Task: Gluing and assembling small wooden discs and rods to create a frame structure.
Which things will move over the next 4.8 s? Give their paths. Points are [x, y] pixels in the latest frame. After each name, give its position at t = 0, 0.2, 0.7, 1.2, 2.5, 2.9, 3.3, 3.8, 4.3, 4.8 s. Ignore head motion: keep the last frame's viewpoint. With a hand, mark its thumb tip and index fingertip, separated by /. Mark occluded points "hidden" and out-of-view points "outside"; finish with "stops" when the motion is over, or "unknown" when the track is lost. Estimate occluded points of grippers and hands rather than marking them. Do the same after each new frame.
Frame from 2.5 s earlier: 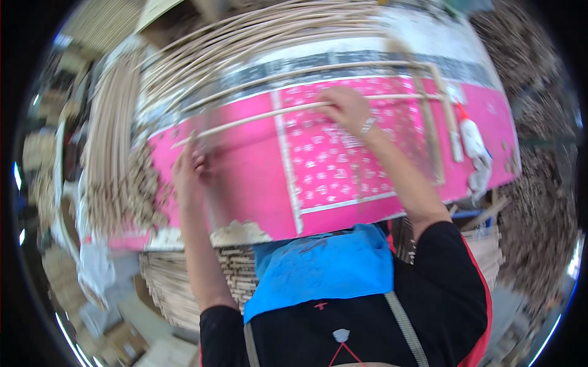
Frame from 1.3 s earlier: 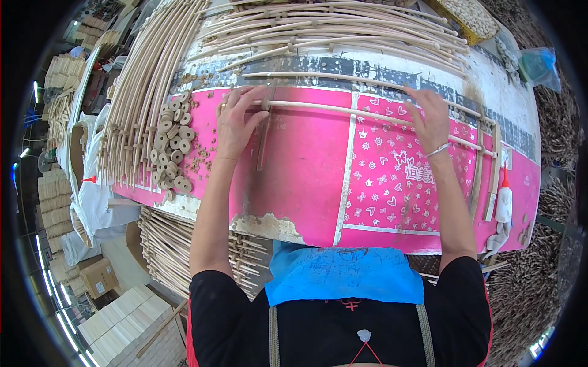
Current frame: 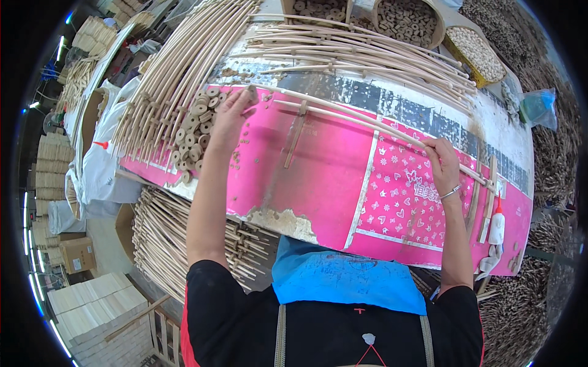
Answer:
long wooden rod: [372, 121] [377, 129] [376, 145] [379, 146] [379, 146] [376, 146] [375, 146] [378, 153] [375, 156] [373, 153]
small wooden disc: [251, 90] [248, 98] [267, 115] [274, 115] [253, 115] [251, 116] [257, 118] [272, 130] stops
white glue bottle with red nozzle: [497, 227] [497, 227] [497, 227] [497, 227] [497, 227] [495, 224] [466, 198] [334, 174] [325, 180] [335, 193]
left hand: [244, 93]/[250, 90] [242, 101]/[249, 97] [262, 117]/[267, 117] [269, 118]/[274, 114] [242, 111]/[253, 108] [241, 111]/[252, 108] [246, 114]/[258, 112] [258, 126]/[268, 129] [261, 129]/[273, 135] [257, 127]/[269, 134]
right hand: [428, 148]/[426, 145] [426, 158]/[425, 153] [421, 163]/[424, 159] [417, 160]/[420, 159] [498, 209]/[512, 210] [491, 222]/[501, 221] [470, 198]/[465, 185] [332, 186]/[343, 158] [327, 192]/[332, 169] [334, 202]/[347, 179]

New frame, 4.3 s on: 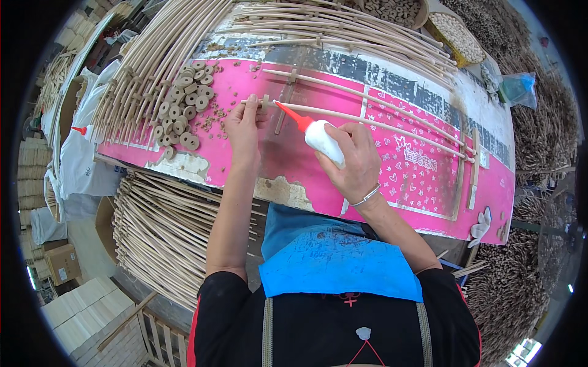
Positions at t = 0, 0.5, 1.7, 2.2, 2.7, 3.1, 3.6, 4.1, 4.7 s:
long wooden rod: [366, 121] [363, 119] [368, 122] [372, 120] [367, 121] [372, 117] [372, 118] [374, 119] [380, 118]
small wooden disc: [266, 101] [262, 100] [243, 97] [253, 95] [260, 98] [272, 92] [282, 93] [286, 91] [287, 89]
white glue bottle with red nozzle: [322, 139] [334, 151] [485, 186] [485, 193] stops
left hand: [251, 96]/[263, 103] [247, 93]/[258, 102] [230, 92]/[239, 91] [240, 92]/[249, 93] [253, 97]/[258, 95] [266, 88]/[271, 90] [276, 101]/[282, 83] [281, 101]/[287, 84] [277, 98]/[281, 79]
right hand: [322, 155]/[328, 129] [330, 164]/[344, 138] [480, 185]/[492, 185] [430, 151]/[441, 133] [419, 139]/[420, 136] [412, 134]/[415, 132] [407, 133]/[410, 132] [407, 132]/[409, 131] [424, 159]/[427, 150]

